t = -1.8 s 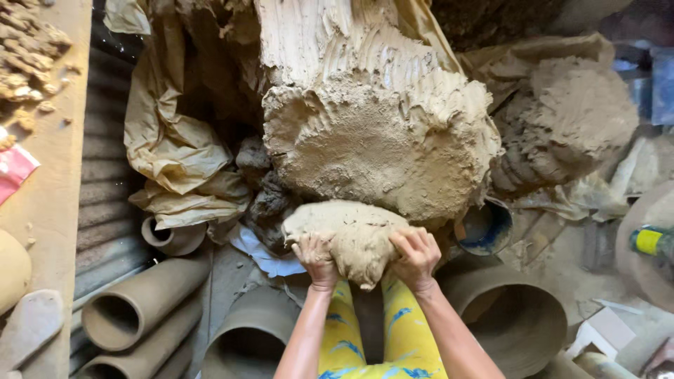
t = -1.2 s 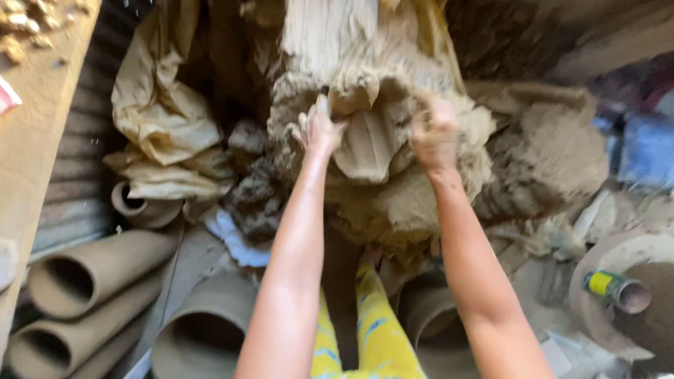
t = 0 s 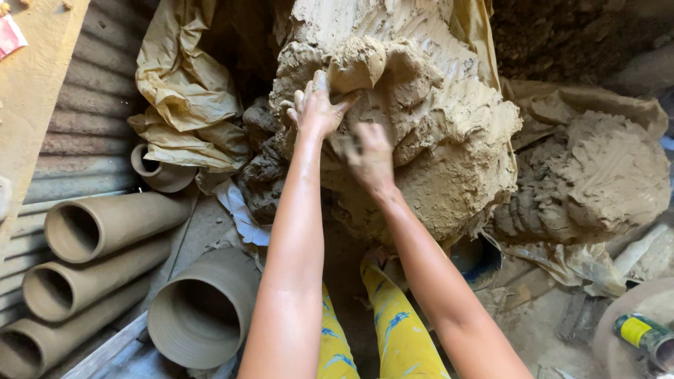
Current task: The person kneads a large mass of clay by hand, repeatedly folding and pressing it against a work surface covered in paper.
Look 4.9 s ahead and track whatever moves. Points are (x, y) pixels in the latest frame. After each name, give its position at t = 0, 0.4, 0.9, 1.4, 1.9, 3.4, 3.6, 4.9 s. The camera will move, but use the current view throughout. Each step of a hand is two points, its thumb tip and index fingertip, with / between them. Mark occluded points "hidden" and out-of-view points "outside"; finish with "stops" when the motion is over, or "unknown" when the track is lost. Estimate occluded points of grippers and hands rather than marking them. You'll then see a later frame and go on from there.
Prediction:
kneaded lump of tan clay: (360, 97) (360, 102) (360, 102) (360, 99) (355, 83) (377, 99) (379, 117) (389, 120)
left hand: (350, 105)/(318, 69) (356, 104)/(318, 73) (351, 103)/(316, 73) (355, 100)/(323, 63) (374, 113)/(330, 47) (342, 83)/(344, 73) (349, 135)/(350, 93) (347, 141)/(352, 96)
right hand: (350, 135)/(356, 127) (361, 125)/(369, 112) (386, 131)/(394, 132) (379, 149)/(378, 144) (567, 136)/(588, 111) (401, 77)/(407, 65) (409, 126)/(416, 104) (428, 134)/(423, 104)

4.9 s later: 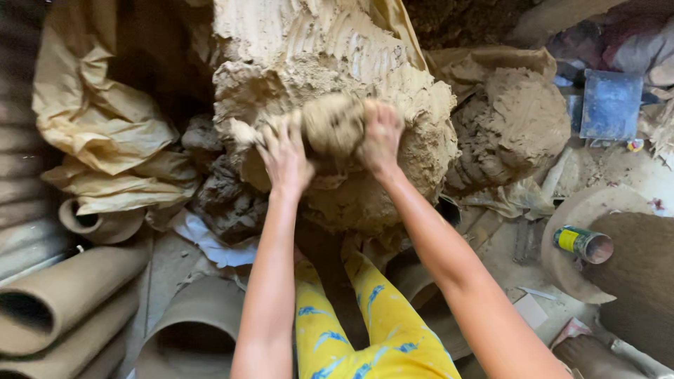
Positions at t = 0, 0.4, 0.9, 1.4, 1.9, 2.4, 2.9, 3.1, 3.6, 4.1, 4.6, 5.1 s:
kneaded lump of tan clay: (332, 128) (338, 139) (331, 134) (322, 126) (303, 134) (296, 203) (301, 155) (300, 138) (310, 260) (279, 143) (274, 149) (298, 156)
left hand: (297, 158)/(289, 114) (329, 123)/(301, 108) (326, 111)/(302, 102) (318, 107)/(292, 92) (314, 154)/(277, 128) (284, 218)/(275, 176) (261, 136)/(262, 136) (271, 127)/(264, 126) (331, 300)/(308, 250) (238, 186)/(213, 142) (295, 191)/(240, 123) (259, 141)/(262, 129)
right hand: (371, 131)/(359, 106) (358, 168)/(356, 154) (342, 157)/(351, 149) (559, 174)/(535, 175) (301, 103)/(289, 89) (304, 248)/(325, 184) (323, 128)/(326, 121) (334, 121)/(336, 115) (335, 259)/(340, 249) (292, 195)/(284, 163) (282, 195)/(299, 107) (332, 134)/(323, 113)

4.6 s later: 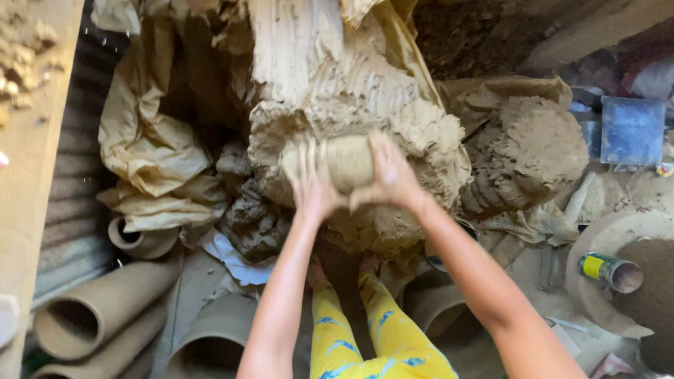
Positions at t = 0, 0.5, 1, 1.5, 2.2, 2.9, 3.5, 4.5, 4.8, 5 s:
kneaded lump of tan clay: (345, 165) (352, 173) (351, 183) (339, 215) (349, 171) (338, 194) (340, 197) (336, 157) (326, 228) (339, 255)
left hand: (356, 202)/(317, 143) (320, 159)/(323, 149) (341, 214)/(322, 147) (328, 217)/(331, 197) (337, 209)/(319, 153) (310, 184)/(318, 168) (325, 223)/(313, 172) (300, 140)/(303, 132) (299, 230)/(302, 224) (326, 254)/(311, 237)
right hand: (352, 203)/(372, 132) (382, 156)/(376, 137) (359, 200)/(380, 171) (358, 237)/(374, 197) (366, 192)/(378, 163) (368, 187)/(365, 166) (366, 210)/(372, 186) (361, 135)/(362, 132) (363, 226)/(361, 225) (371, 233)/(371, 232)

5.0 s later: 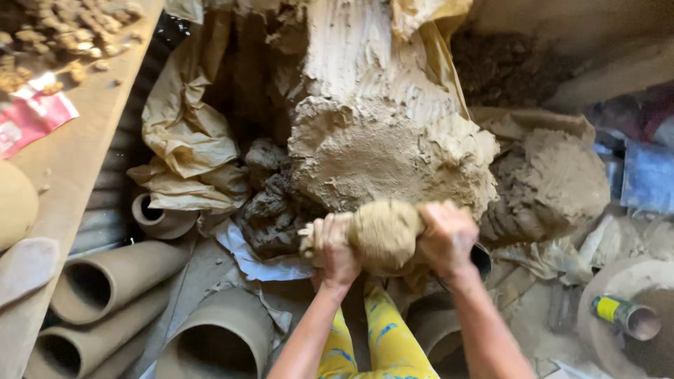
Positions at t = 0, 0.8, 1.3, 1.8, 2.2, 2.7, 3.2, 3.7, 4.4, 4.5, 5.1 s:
kneaded lump of tan clay: (379, 234) (376, 146) (373, 162) (369, 135) (374, 193) (368, 171) (374, 175) (369, 199) (369, 142) (367, 146) (361, 152)
left hand: (362, 235)/(350, 217) (391, 179)/(348, 115) (343, 166)/(345, 151) (350, 157)/(338, 118) (351, 202)/(356, 171) (334, 157)/(338, 150) (363, 209)/(341, 144) (346, 202)/(353, 181) (345, 141)/(342, 116) (347, 143)/(341, 120) (337, 147)/(341, 125)
right hand: (417, 212)/(417, 210) (387, 121)/(398, 109) (390, 158)/(393, 129) (382, 126)/(393, 104) (380, 244)/(403, 192) (390, 142)/(389, 135) (380, 205)/(392, 176) (379, 218)/(399, 183) (393, 156)/(400, 129) (378, 162)/(377, 146) (355, 162)/(358, 154)

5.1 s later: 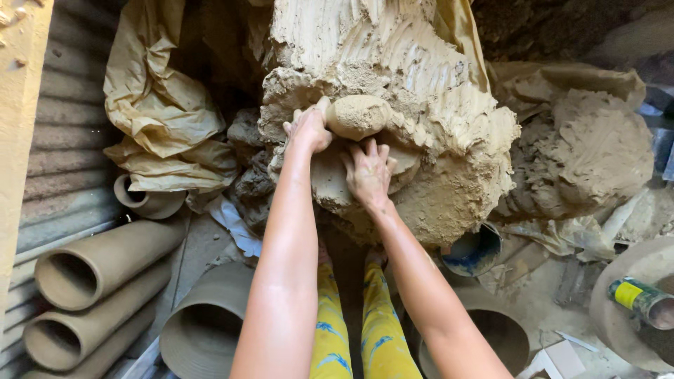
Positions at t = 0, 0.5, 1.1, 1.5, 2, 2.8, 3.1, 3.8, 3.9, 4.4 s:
kneaded lump of tan clay: (353, 145) (350, 150) (349, 146) (358, 154) (327, 127) (356, 171) (361, 119) (363, 185) (354, 124) (366, 95)
left hand: (324, 139)/(329, 110) (323, 140)/(328, 111) (314, 136)/(323, 109) (327, 135)/(330, 100) (353, 155)/(333, 103) (332, 161)/(336, 146) (326, 103)/(330, 100) (345, 220)/(309, 168) (265, 143)/(274, 94) (393, 116)/(334, 22)
right hand: (345, 160)/(349, 148) (379, 163)/(373, 145) (370, 150)/(363, 138) (556, 185)/(556, 180) (298, 9)/outside (383, 172)/(385, 147) (383, 98)/(390, 94) (365, 135)/(363, 128) (352, 80)/(338, 66) (380, 40)/(395, 44)

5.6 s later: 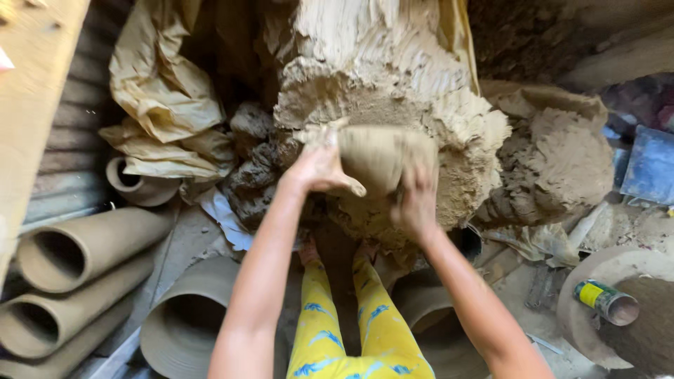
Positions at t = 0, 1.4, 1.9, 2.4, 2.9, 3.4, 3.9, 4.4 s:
kneaded lump of tan clay: (374, 158) (356, 184) (363, 173) (368, 132) (363, 131) (361, 138) (357, 134) (351, 149)
left hand: (364, 196)/(345, 112) (345, 215)/(341, 155) (335, 144)/(341, 136) (334, 114)/(342, 93) (329, 104)/(333, 102) (327, 105)/(333, 101) (331, 94)/(333, 93) (337, 103)/(337, 104)
right hand: (396, 189)/(402, 159) (368, 241)/(383, 204) (396, 157)/(396, 137) (397, 137)/(419, 112) (378, 145)/(376, 143) (584, 168)/(574, 165) (366, 27)/(373, 23) (308, 45)/outside

